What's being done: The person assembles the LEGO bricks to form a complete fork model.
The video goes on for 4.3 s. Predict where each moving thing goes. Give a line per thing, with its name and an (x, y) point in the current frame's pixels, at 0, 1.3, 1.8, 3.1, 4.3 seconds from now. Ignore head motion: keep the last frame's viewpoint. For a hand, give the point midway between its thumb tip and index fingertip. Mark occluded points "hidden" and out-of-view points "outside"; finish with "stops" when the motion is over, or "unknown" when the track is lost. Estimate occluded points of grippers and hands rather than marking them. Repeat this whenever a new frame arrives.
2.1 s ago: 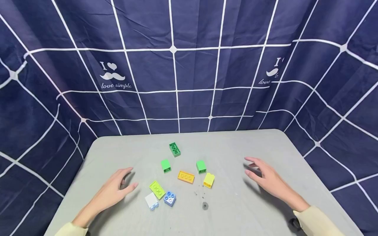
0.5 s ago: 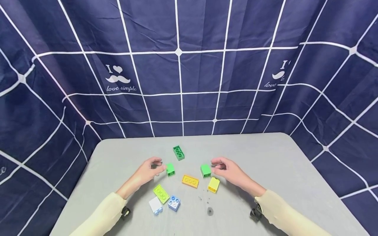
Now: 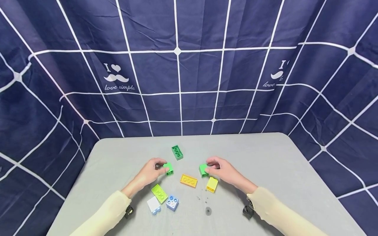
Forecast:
bright green square brick: (204, 170) (203, 171) (204, 172) (203, 172) (185, 169)
left hand: (172, 168) (168, 170) stops
right hand: (212, 167) (210, 171) (210, 172) (210, 172) (192, 170)

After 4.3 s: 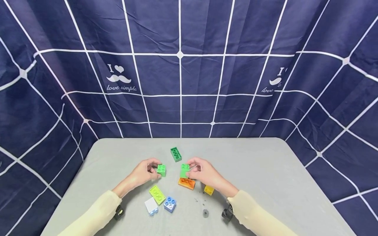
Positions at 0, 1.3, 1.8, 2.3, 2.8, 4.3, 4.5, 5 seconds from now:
bright green square brick: (185, 170) (167, 165) (165, 164) (162, 164) stops
right hand: (191, 171) (173, 166) (170, 166) (168, 165) (167, 166) (167, 167) (167, 167) (171, 167)

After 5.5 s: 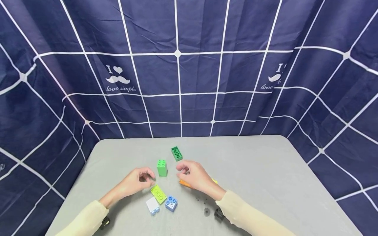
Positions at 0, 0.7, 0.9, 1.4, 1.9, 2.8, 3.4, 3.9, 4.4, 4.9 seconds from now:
lime green flat brick: (158, 194) (158, 194) (159, 194) (161, 191) (163, 183) (161, 179) (165, 183) (167, 184) (173, 202) (176, 215)
orange flat brick: (185, 184) (185, 184) (188, 181) (189, 180) (188, 178) (188, 174) (192, 172) (194, 178) (195, 184) (199, 198)
left hand: (158, 184) (159, 191) (160, 192) (162, 192) (162, 185) (161, 179) (166, 181) (168, 187) (173, 207) (178, 221)
right hand: (183, 173) (194, 183) (195, 185) (196, 185) (195, 182) (194, 175) (198, 173) (201, 176) (202, 186) (206, 199)

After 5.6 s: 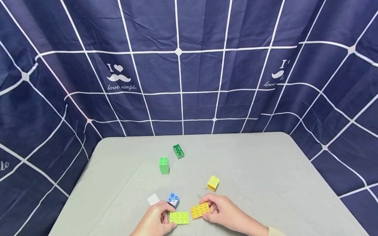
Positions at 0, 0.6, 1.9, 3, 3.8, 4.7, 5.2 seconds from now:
right hand: (206, 213) (206, 220) (205, 220) (218, 190) (221, 180) (220, 183) (218, 186)

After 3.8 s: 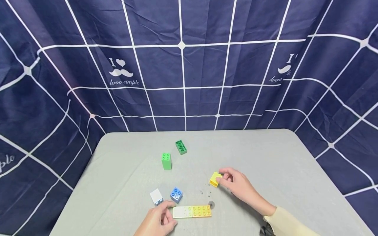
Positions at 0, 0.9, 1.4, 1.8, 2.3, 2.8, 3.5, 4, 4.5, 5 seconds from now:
yellow brick: (216, 179) (215, 180) (214, 182) (213, 186) (213, 193) (211, 200) (210, 206) (209, 209) stops
right hand: (224, 177) (222, 180) (221, 183) (220, 186) (220, 194) (218, 202) (216, 210) (215, 212) stops

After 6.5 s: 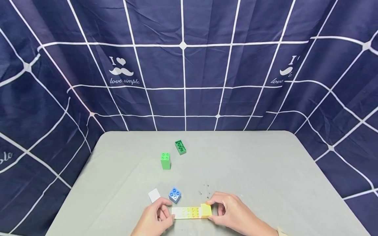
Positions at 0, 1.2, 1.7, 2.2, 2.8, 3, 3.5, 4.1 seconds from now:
blue square brick: (175, 195) (175, 195) (174, 194) (174, 192) (177, 196) (178, 198) (183, 202) (187, 208)
left hand: (179, 215) (181, 198) (181, 197) (180, 196) (182, 197) (183, 200) (187, 205) (191, 211)

